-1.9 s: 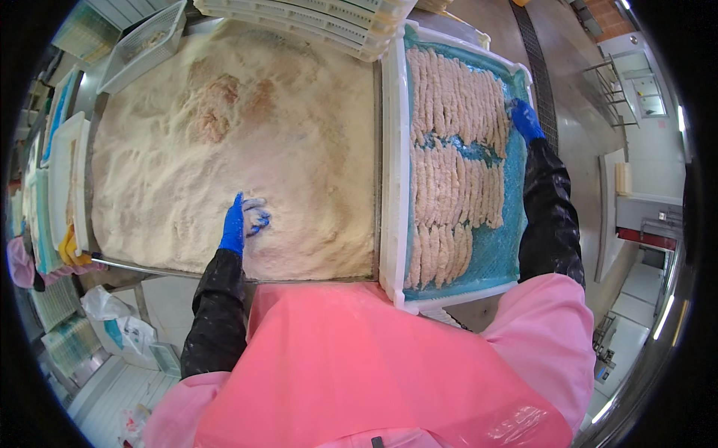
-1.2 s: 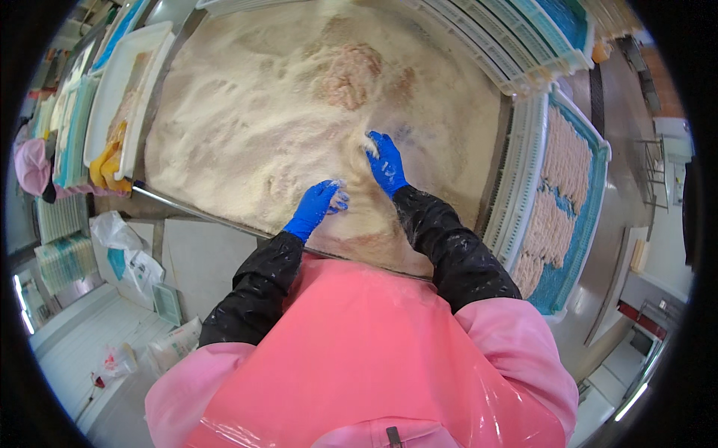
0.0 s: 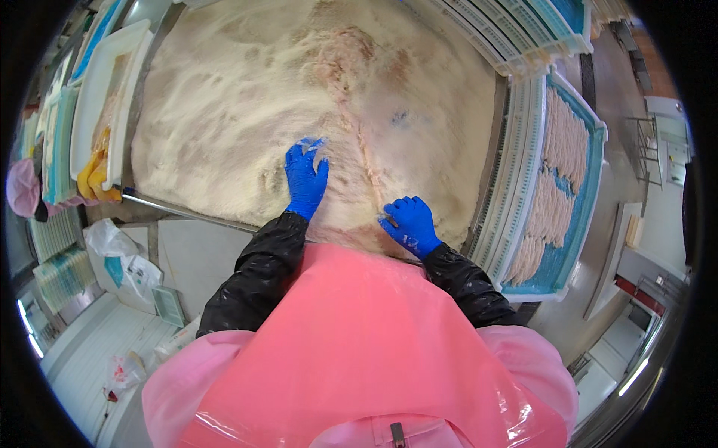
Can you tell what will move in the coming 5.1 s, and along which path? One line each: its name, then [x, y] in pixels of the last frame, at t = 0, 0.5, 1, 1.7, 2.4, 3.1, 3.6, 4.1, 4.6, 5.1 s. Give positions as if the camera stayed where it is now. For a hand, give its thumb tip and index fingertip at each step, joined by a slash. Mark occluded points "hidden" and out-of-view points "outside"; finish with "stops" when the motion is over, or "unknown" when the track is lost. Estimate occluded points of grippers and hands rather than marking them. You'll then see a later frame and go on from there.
breaded chicken strip: [370, 170] [370, 172] [371, 184] [579, 208] [581, 159] [593, 160] hidden hidden hidden hidden
breaded chicken strip: hidden hidden hidden hidden hidden [346, 102] [346, 101] [360, 165] [354, 168] [373, 175]
left hand: [326, 160]/[324, 142] [353, 150]/[365, 143] [378, 158]/[405, 166] [352, 158]/[368, 176] [346, 149]/[363, 172] [332, 167]/[341, 172] [329, 166]/[338, 172] [318, 164]/[319, 153] [343, 143]/[368, 137] [357, 154]/[383, 161]
right hand: [384, 219]/[390, 214] [383, 160]/[394, 139] [370, 182]/[379, 159] [593, 212]/[584, 209] [588, 146]/[587, 142] [382, 131]/[393, 113] [355, 119]/[357, 108] [379, 190]/[383, 181] [359, 164]/[365, 143] [392, 182]/[389, 175]

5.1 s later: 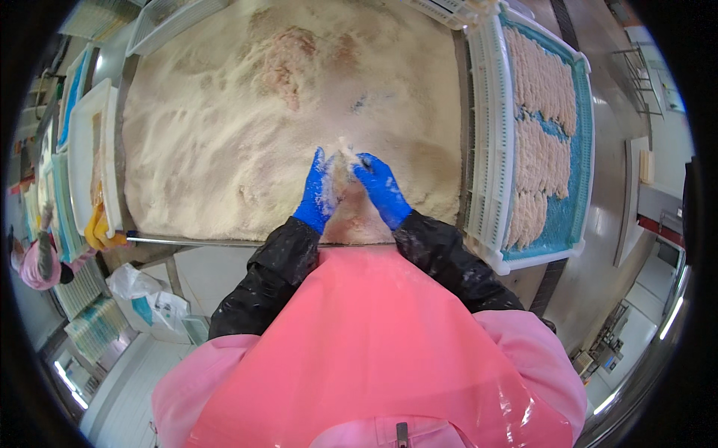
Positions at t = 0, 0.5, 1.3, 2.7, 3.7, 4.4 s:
breaded chicken strip: [342, 166] [588, 171] hidden hidden hidden hidden
breaded chicken strip: hidden hidden hidden [334, 118] [341, 171] [556, 192]
left hand: [320, 149]/[350, 149] [305, 144]/[327, 151] [297, 165]/[307, 165] [295, 163]/[302, 163] [343, 147]/[368, 148] [365, 219]/[378, 183]
right hand: [358, 168]/[356, 162] [589, 173]/[586, 165] [452, 96]/[434, 77] [334, 113]/[333, 118] [348, 167]/[348, 143] [565, 192]/[557, 182]

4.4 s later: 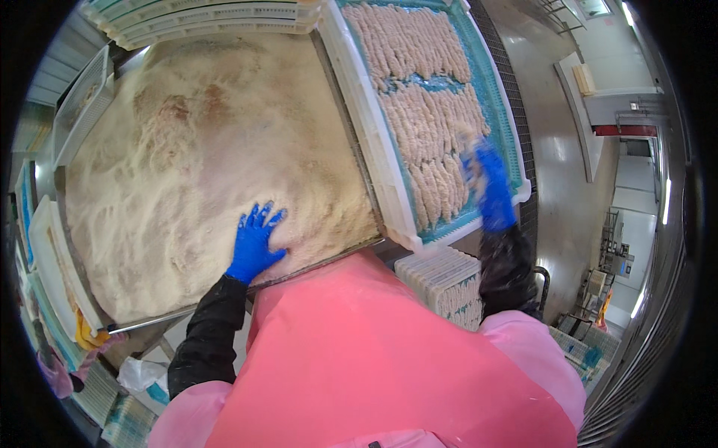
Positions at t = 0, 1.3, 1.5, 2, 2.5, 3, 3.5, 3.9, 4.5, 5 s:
breaded chicken strip: hidden hidden hidden [191, 161] [256, 209] [225, 223] [189, 222] [171, 224] [176, 221] [165, 223]
left hand: [286, 249]/[284, 212] [205, 237]/[198, 223] [207, 232]/[200, 218] [208, 230]/[201, 216] [204, 231]/[198, 218] [215, 208]/[226, 194] [196, 221]/[184, 211] [187, 235]/[176, 213] [183, 225]/[176, 210] [171, 215]/[164, 206]
right hand: [477, 147]/[466, 140] [237, 178]/[228, 164] [217, 183]/[209, 171] [198, 165]/[205, 158] [265, 218]/[276, 218] [229, 223]/[223, 200] [195, 168]/[194, 157] [229, 192]/[232, 182] [228, 188]/[226, 176] [221, 170]/[222, 158]

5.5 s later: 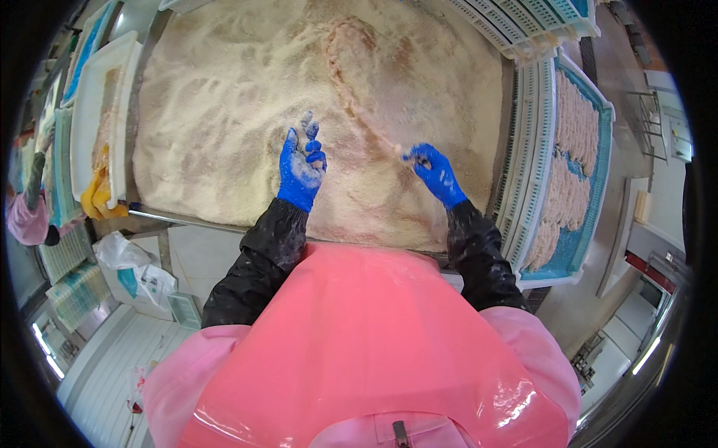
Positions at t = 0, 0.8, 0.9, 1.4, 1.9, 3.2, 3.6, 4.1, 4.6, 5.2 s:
breaded chicken strip: [314, 164] [331, 172] [336, 173] hidden hidden [381, 190] [383, 191] [392, 178] [451, 193] [517, 215]
breaded chicken strip: [379, 137] [385, 141] [389, 144] [391, 147] [382, 141] [375, 150] stops
left hand: [290, 130]/[308, 115] [330, 149]/[339, 142] [337, 152]/[344, 147] [397, 158]/[390, 165] [391, 160]/[381, 156] [371, 167]/[392, 157] [375, 169]/[396, 158] [408, 181]/[392, 144] [442, 184]/[444, 154] [504, 217]/[500, 185]
right hand: [418, 164]/[410, 156] [395, 167]/[397, 159] [401, 169]/[404, 161] [402, 176]/[403, 170] [418, 175]/[422, 164] [453, 201]/[449, 190] [430, 194]/[434, 185] [404, 208]/[404, 202] [468, 224]/[470, 175] [553, 247]/[549, 203]

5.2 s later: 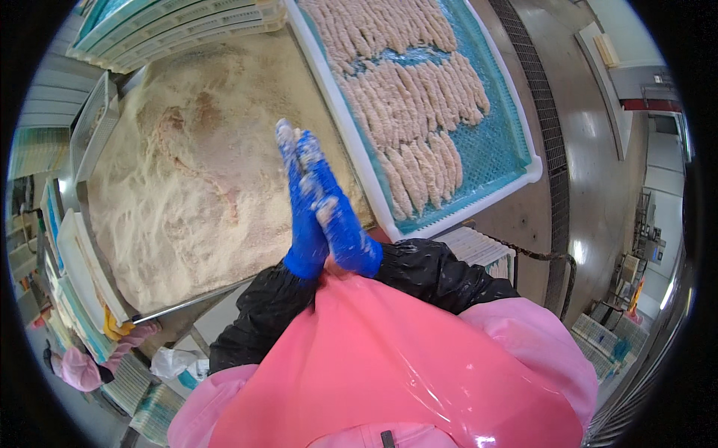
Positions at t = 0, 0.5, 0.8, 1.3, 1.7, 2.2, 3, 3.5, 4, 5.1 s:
breaded chicken strip: [312, 179] [468, 157] [460, 156] stops
breaded chicken strip: [227, 199] [227, 199] [227, 199] [227, 199] [227, 199] [227, 199] [227, 199] [227, 210] [227, 220] [448, 26]
left hand: [300, 191]/[297, 159] [323, 173]/[305, 142] [294, 196]/[275, 171] [275, 221]/[257, 201] [238, 236]/[217, 222] [226, 232]/[213, 220] [221, 225]/[216, 211] [220, 211]/[234, 197] [215, 209]/[232, 194] [213, 209]/[238, 210]
right hand: [333, 193]/[316, 143] [489, 148]/[467, 128] [479, 159]/[475, 140] [459, 188]/[470, 154] [334, 221]/[315, 210] [239, 209]/[245, 195] [255, 162]/[257, 144] [245, 191]/[242, 167] [232, 218]/[230, 197] [444, 10]/[451, 10]

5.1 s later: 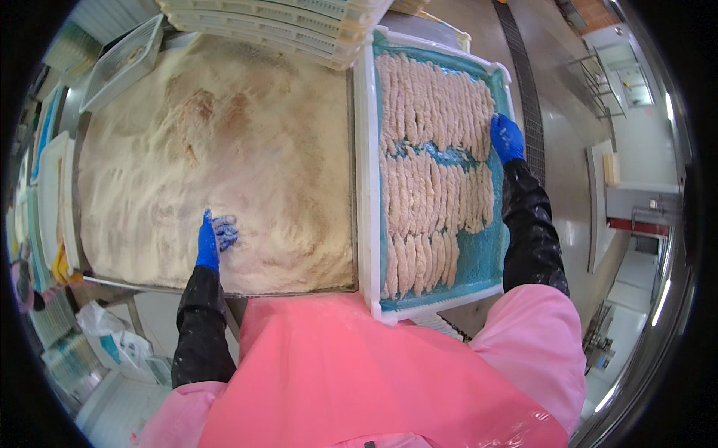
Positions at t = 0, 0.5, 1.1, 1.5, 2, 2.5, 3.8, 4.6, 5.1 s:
breaded chicken strip: hidden hidden [198, 148] [201, 153] [225, 214] [226, 218] [309, 247] [497, 132] [489, 128]
left hand: [207, 208]/[230, 219] [210, 208]/[233, 219] [215, 226]/[225, 226] [217, 223]/[229, 224] [187, 221]/[181, 208] [191, 207]/[209, 193] [213, 212]/[219, 199] [213, 212]/[219, 207] [216, 222]/[216, 212]
right hand: [493, 117]/[498, 118] [493, 109]/[495, 99] [235, 191]/[238, 174] [205, 166]/[211, 157] [245, 235]/[247, 223] [231, 200]/[236, 176] [323, 240]/[313, 239] [500, 123]/[505, 118] [495, 143]/[495, 132]

